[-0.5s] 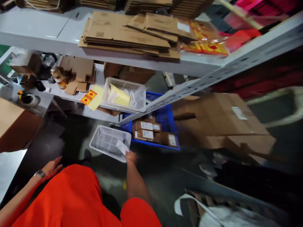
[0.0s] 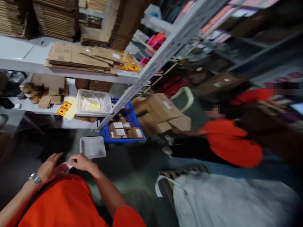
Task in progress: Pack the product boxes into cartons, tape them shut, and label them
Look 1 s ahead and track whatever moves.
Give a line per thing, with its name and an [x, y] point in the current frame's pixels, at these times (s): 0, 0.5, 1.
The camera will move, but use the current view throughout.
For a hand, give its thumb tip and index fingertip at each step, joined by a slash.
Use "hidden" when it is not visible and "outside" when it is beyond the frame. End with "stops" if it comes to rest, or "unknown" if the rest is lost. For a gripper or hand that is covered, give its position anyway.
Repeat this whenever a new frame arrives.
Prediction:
white printed label: [68, 165] [53, 153] [41, 147]
left hand: [62, 169]/[64, 159] [59, 163]/[60, 161] [47, 156]/[50, 155]
right hand: [71, 164]/[69, 164] [63, 157]/[62, 157] [45, 160]/[48, 158]

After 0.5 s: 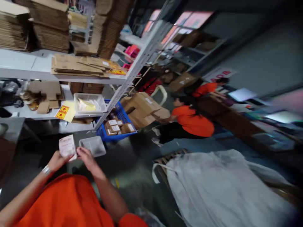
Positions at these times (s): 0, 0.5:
white printed label: [68, 147] [56, 144]
left hand: [75, 153]/[73, 155] [62, 150]/[64, 151]
right hand: [78, 148]/[75, 151] [64, 152]/[64, 153]

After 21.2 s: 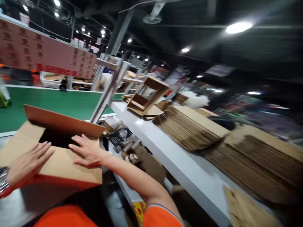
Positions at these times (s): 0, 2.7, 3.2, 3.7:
brown cardboard carton: [59, 154] [66, 160] [76, 156] [71, 165]
left hand: [39, 171]/[55, 151] [35, 178]/[51, 146] [39, 180]/[54, 146] [47, 176]/[56, 146]

